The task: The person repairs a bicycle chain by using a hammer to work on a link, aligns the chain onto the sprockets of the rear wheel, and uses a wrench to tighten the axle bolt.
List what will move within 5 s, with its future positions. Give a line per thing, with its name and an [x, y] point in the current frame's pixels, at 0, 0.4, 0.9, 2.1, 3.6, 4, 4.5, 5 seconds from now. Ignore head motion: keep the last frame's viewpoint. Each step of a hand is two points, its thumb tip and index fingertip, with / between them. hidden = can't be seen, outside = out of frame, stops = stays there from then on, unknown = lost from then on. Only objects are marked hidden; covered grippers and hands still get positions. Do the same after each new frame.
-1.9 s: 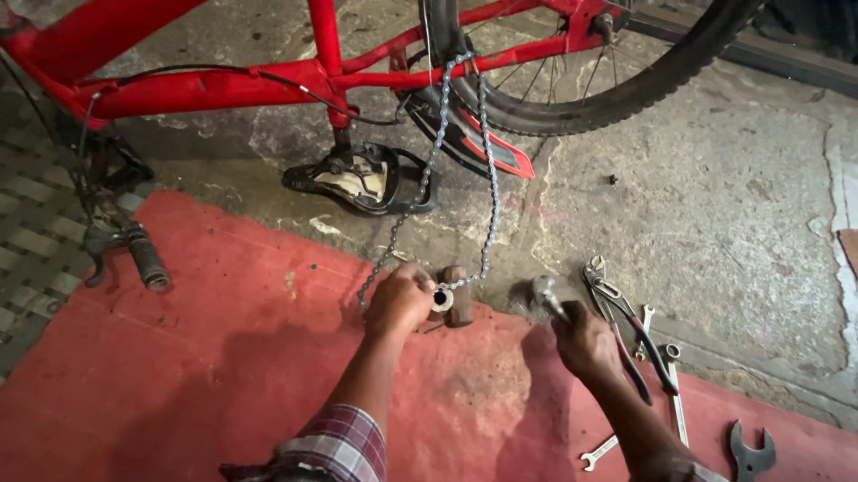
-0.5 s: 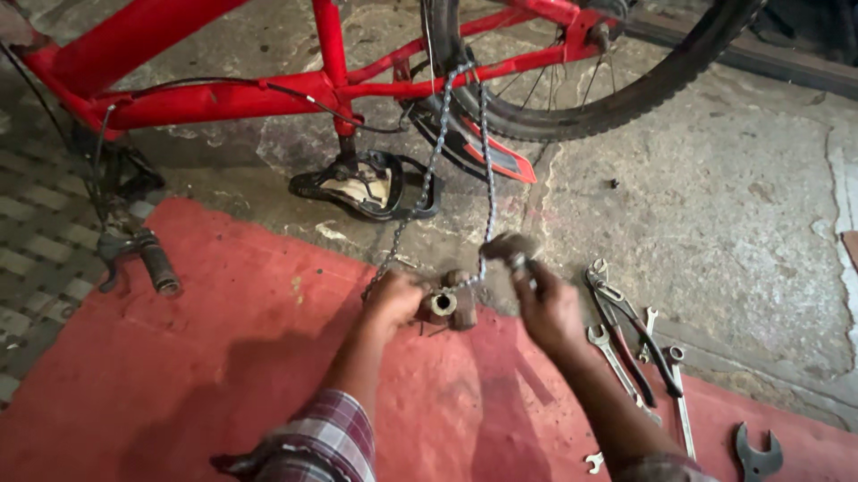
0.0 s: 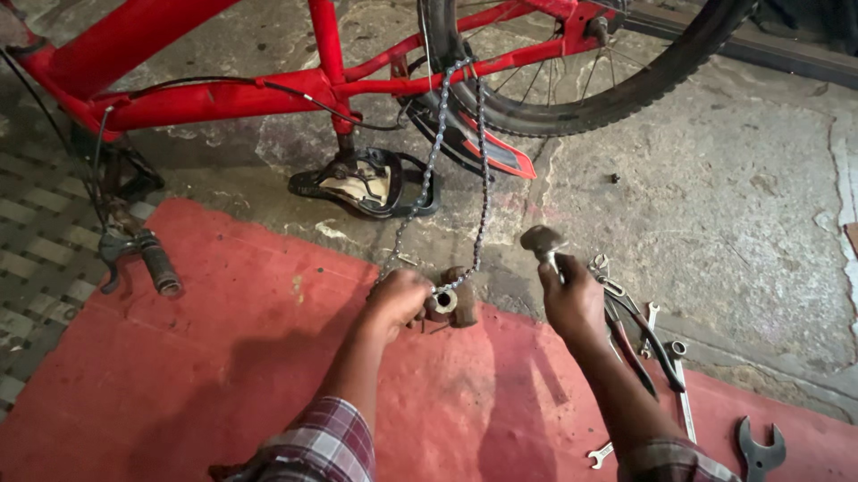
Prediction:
bicycle chain: [453, 228] [463, 230] [500, 230] [470, 247] [470, 239] [466, 232] stops
steel-handled claw hammer: [554, 272] [560, 320] hidden [562, 337] [506, 296] [517, 292] [524, 283] [512, 286]
left hand: [427, 288]/[431, 298] [431, 288]/[433, 282] [453, 271]/[445, 259] [433, 283]/[435, 279] [434, 288]/[437, 282] [445, 290]/[445, 283] [432, 285]/[431, 284] [445, 297]/[446, 293]
right hand: [544, 264]/[557, 256] [546, 303]/[552, 291] [498, 249]/[492, 245] [483, 289]/[482, 294] [496, 300]/[496, 281] [512, 289]/[514, 276] [521, 284]/[525, 273] [510, 287]/[514, 278]

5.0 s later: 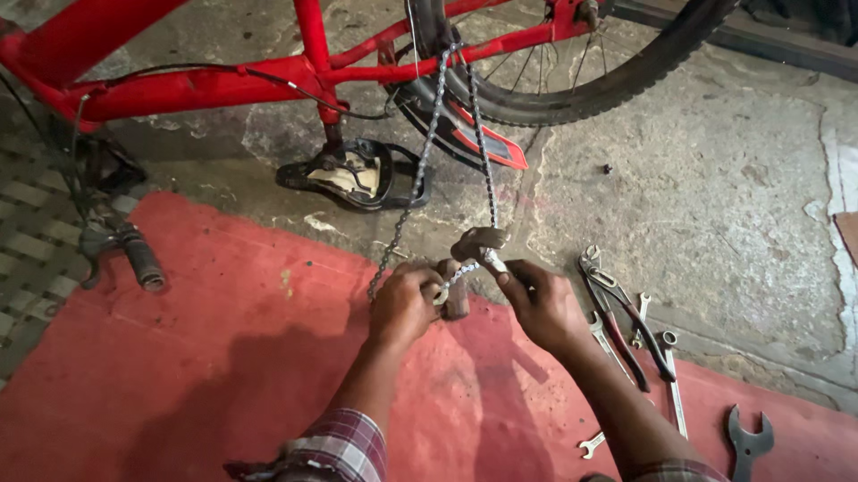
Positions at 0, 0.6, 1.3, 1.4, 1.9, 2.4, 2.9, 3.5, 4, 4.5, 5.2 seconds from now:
steel-handled claw hammer: [504, 274] [494, 298] [510, 321] [512, 327] [503, 321] [489, 297] [498, 300] [510, 313] [516, 264] [493, 301] [610, 359]
left hand: [436, 286]/[438, 282] [429, 284]/[431, 274] [431, 285]/[430, 280] [431, 285]/[429, 280] [428, 284]/[427, 278] [427, 283]/[427, 277] [425, 281]/[425, 275] [424, 282]/[426, 275] [427, 295]/[432, 289] [411, 288]/[414, 280] [420, 291]/[415, 288]
right hand: [502, 275]/[506, 266] [490, 300]/[493, 283] [484, 314]/[481, 298] [487, 320]/[484, 301] [481, 308]/[481, 289] [475, 284]/[476, 268] [481, 288]/[481, 268] [483, 305]/[482, 288] [511, 264]/[516, 252] [484, 297]/[485, 282] [555, 325]/[559, 309]

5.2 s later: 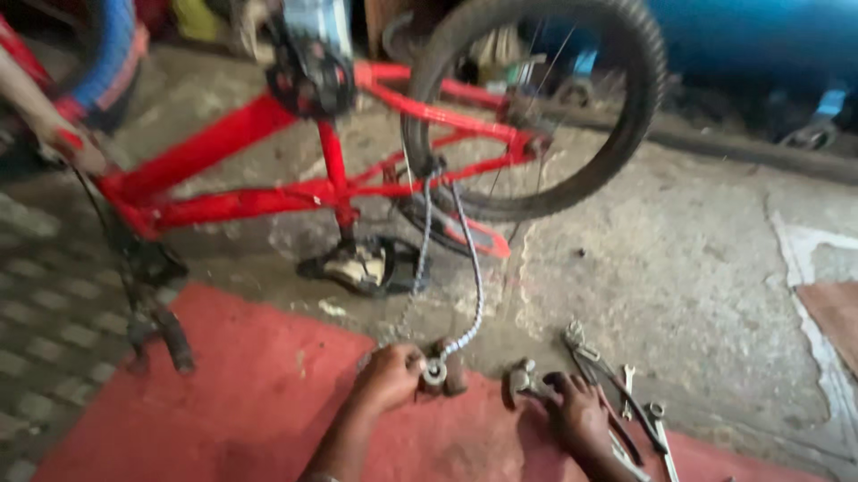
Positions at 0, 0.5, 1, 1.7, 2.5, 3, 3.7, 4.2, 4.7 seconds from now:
bicycle chain: [452, 301] [517, 350] [564, 199] outside outside [530, 83] [404, 119] [419, 166] [396, 120]
left hand: [423, 363]/[419, 361] [483, 353]/[482, 353] [525, 231]/[540, 176] outside [485, 30]/outside [447, 56]/[449, 35] [303, 143]/[292, 123] [337, 227]/[348, 218] [296, 152]/[291, 140]
right hand: [545, 391]/[548, 377] [560, 374]/[556, 350] [666, 226]/[657, 186] outside outside/[642, 9] [611, 112]/[613, 98] [520, 84]/[518, 72] [501, 82]/[500, 68] [494, 100]/[492, 87]

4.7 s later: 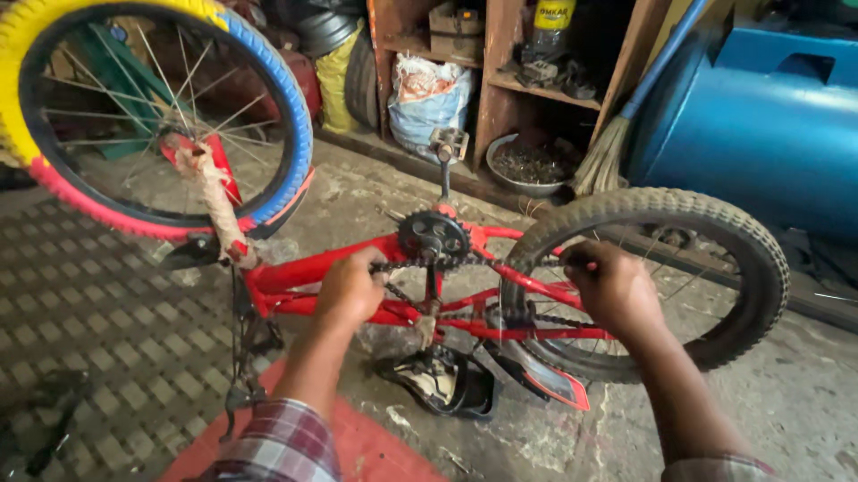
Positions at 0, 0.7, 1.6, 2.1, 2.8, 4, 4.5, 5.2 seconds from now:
bicycle chain: [476, 265] [503, 222] [524, 236] [528, 243] [519, 244] [514, 270] [533, 253] [533, 253]
black chainring with crank and pedals: [433, 241] [433, 241] [433, 241] [433, 241] [417, 225] [430, 230] stops
left hand: [383, 275]/[382, 263] [409, 207]/[403, 190] [405, 205]/[402, 191] [414, 200]/[408, 186] [378, 222]/[370, 216] [490, 441]/[489, 438] [686, 371]/[672, 330] [822, 460]/[787, 421]
right hand: [572, 269]/[572, 254] [593, 246]/[603, 240] [660, 290]/[655, 280] [653, 307]/[656, 303] [624, 327]/[622, 328] [590, 334]/[593, 316] [801, 385]/[794, 372] outside

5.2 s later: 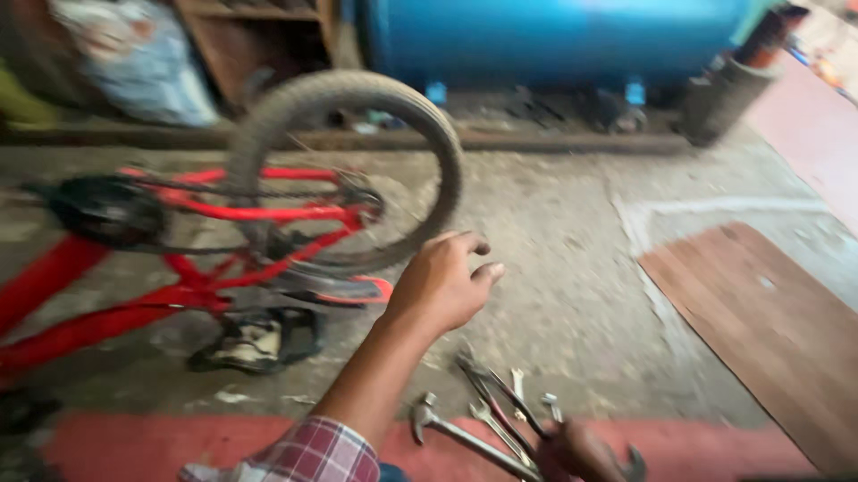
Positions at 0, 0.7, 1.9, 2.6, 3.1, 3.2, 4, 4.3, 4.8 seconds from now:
long ring wrench: [560, 426] [430, 169] [391, 251] stops
thin brake cable wire: hidden hidden hidden [294, 298] [302, 292] [304, 290] [280, 287] [279, 288] [288, 290]
left hand: [501, 267]/[483, 249] [257, 216]/[272, 196] [294, 223]/[246, 180] [304, 298]/[302, 313] [300, 298]/[304, 305] [299, 297]/[304, 303] [264, 307]/[273, 299] [257, 297]/[260, 278] [281, 301]/[282, 297]
right hand: [555, 414]/[560, 404] [451, 191]/[448, 189] [395, 239]/[399, 230] [272, 376]/[273, 367] [338, 289]/[330, 291] [337, 286]/[330, 287] [298, 288]/[278, 276] [304, 276]/[290, 272] [307, 273]/[294, 270]

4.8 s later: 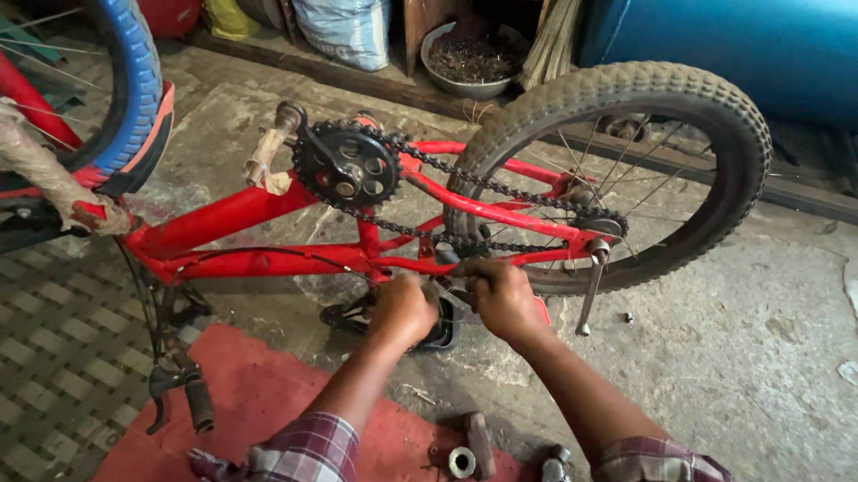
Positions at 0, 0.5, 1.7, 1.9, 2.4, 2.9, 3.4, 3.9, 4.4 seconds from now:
thin brake cable wire: [445, 285] [448, 285] [445, 288] [447, 288] [450, 298] [464, 288] [468, 297] [485, 303] [468, 293]
left hand: [430, 293]/[430, 288] [439, 280]/[445, 296] [434, 289]/[441, 294] [440, 291]/[450, 295] [446, 290]/[457, 290] [452, 297]/[456, 292] [455, 291]/[467, 300] [461, 293]/[473, 299] [456, 291]/[472, 294]
right hand: [478, 276]/[462, 267] [448, 305]/[452, 308] [447, 324]/[456, 306] [462, 313]/[465, 306] [460, 317]/[455, 310] [490, 285]/[481, 284] [489, 313]/[491, 301] [512, 305]/[509, 288] [489, 310]/[479, 301]

